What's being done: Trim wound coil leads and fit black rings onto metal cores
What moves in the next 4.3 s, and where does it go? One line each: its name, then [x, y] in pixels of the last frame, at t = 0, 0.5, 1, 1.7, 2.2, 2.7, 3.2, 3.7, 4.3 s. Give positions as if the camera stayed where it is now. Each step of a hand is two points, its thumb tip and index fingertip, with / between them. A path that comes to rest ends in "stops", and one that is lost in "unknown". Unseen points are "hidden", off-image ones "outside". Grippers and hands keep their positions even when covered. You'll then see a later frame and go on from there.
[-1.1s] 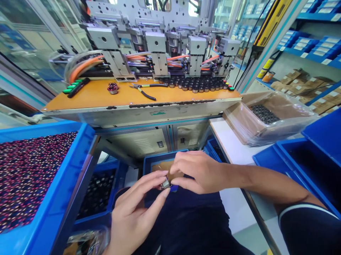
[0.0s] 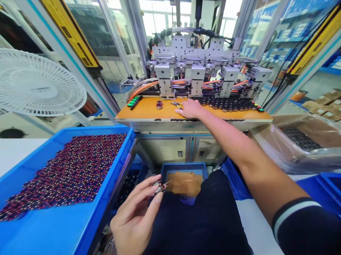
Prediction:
green and black cutting pliers: [180, 106] [209, 169] [216, 204] [211, 201] [210, 201] [216, 198] [215, 202] [212, 203] [211, 198]
copper-wound metal core: [160, 187] [175, 185] [184, 185] [183, 186] [184, 186] [185, 188] [188, 188] [188, 189] [186, 187]
left hand: [158, 196]/[159, 190] [173, 192]/[174, 186] [181, 192]/[184, 184] [179, 193]/[184, 187] [180, 193]/[185, 187] [183, 197]/[179, 189] [183, 200]/[177, 195] [183, 203]/[176, 196] [183, 198]/[176, 192]
right hand: [175, 111]/[183, 109] [211, 178]/[202, 163] [225, 236]/[203, 196] [221, 229]/[200, 191] [220, 227]/[198, 195] [226, 225]/[206, 190] [230, 230]/[206, 193] [228, 232]/[202, 195] [224, 221]/[199, 198]

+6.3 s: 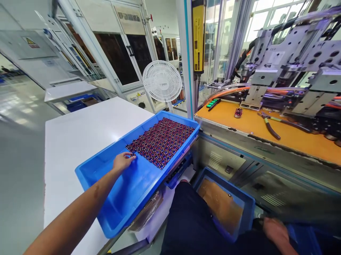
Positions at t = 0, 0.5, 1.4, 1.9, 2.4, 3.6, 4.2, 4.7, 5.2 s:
red-wound metal core: [238, 113] [238, 113] [231, 115] [254, 242] outside outside outside outside outside
left hand: [135, 153]/[133, 153] [136, 152]/[133, 151] [242, 117]/[233, 103] outside/[263, 218] outside/[263, 235] outside outside outside outside

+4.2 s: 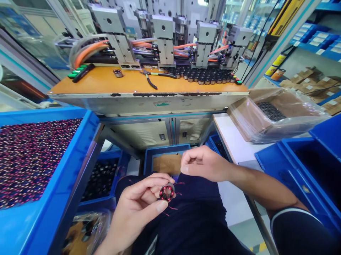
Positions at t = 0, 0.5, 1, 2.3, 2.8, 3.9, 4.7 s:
red-wound metal core: [167, 193] [168, 193] [168, 194] [162, 201] [163, 195] [165, 197] [183, 187]
left hand: [167, 201]/[168, 186] [168, 201]/[167, 183] [167, 199]/[166, 185] [162, 217]/[169, 192] [168, 206]/[166, 184] [142, 237]/[140, 209] [146, 220]/[152, 195]
right hand: [176, 176]/[182, 175] [165, 176]/[173, 179] [172, 186]/[174, 190] [175, 200]/[174, 198] [172, 195]/[170, 194] [175, 194]/[174, 196] [178, 191]/[177, 197]

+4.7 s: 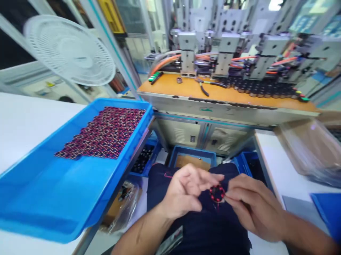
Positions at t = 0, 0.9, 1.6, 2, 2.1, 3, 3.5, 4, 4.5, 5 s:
red-wound metal core: [217, 193] [210, 196] [208, 193] [207, 172] [210, 178] [209, 172] [211, 174] [213, 171] [215, 171] [208, 168]
left hand: [204, 205]/[201, 188] [202, 191]/[212, 191] [201, 180]/[213, 191] [200, 189]/[192, 177] [196, 185]/[194, 169] [203, 180]/[200, 168] [208, 180]/[206, 170] [207, 181]/[210, 163] [209, 179]/[215, 167] [206, 178]/[211, 170]
right hand: [230, 194]/[226, 199] [222, 191]/[218, 195] [220, 189]/[216, 194] [222, 171]/[218, 175] [222, 174]/[219, 178] [221, 171]/[223, 181] [216, 180]/[206, 179] [217, 175]/[219, 170] [226, 177]/[224, 179] [247, 161]/[245, 165]

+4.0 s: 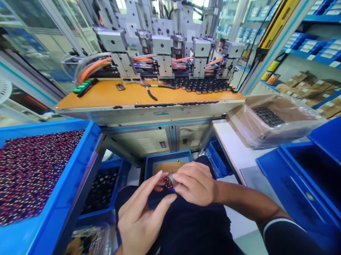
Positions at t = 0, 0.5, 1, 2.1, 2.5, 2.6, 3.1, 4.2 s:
green and black cutting pliers: [152, 88] [152, 88] [152, 88] [152, 88] [149, 88] [155, 94] [186, 184] [183, 197]
red-wound metal core: [169, 182] [170, 181] [164, 180] [137, 185] [123, 183] [123, 183] [145, 175] [152, 181]
left hand: [168, 193]/[161, 176] [170, 191]/[170, 177] [165, 191]/[166, 182] [138, 196]/[137, 191] [123, 194]/[120, 189] [123, 193]/[121, 188] [145, 186]/[146, 181] [150, 191]/[152, 186]
right hand: [174, 184]/[173, 179] [177, 186]/[177, 188] [198, 159]/[197, 163] [146, 93]/[151, 83] [150, 97]/[157, 92] [157, 104]/[160, 97] [192, 200]/[178, 183] [196, 218]/[172, 191]

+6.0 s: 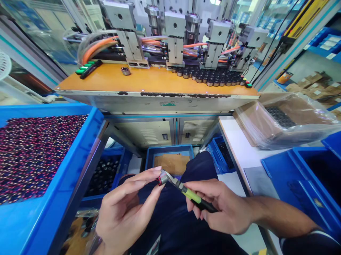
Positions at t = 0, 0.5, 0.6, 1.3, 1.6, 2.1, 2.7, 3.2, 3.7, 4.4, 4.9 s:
green and black cutting pliers: [190, 193] [196, 181] [196, 179] [173, 92] [156, 69] [157, 76] [157, 76] [157, 77] [157, 76] [159, 75] [158, 74]
red-wound metal core: [162, 178] [160, 176] [159, 177] [144, 173] [73, 205] outside outside hidden hidden hidden hidden
copper-wound metal core: [126, 71] [126, 71] [126, 71] [126, 71] [126, 71] [126, 71] [126, 71] [126, 71] [122, 69] [127, 160] [156, 177]
left hand: [157, 190]/[146, 183] [157, 186]/[155, 178] [155, 186]/[156, 178] [139, 177]/[140, 167] [66, 206]/[75, 195] outside outside outside [127, 61]/[121, 57] [136, 164]/[82, 139] [161, 181]/[126, 158]
right hand: [204, 224]/[179, 185] [203, 205]/[187, 171] [204, 203]/[189, 169] [181, 109]/[169, 90] [160, 80]/[157, 70] [158, 81]/[162, 77] [158, 80]/[161, 76] [156, 83]/[161, 83] [156, 81]/[159, 77] [155, 79]/[152, 74] [179, 192]/[178, 196]

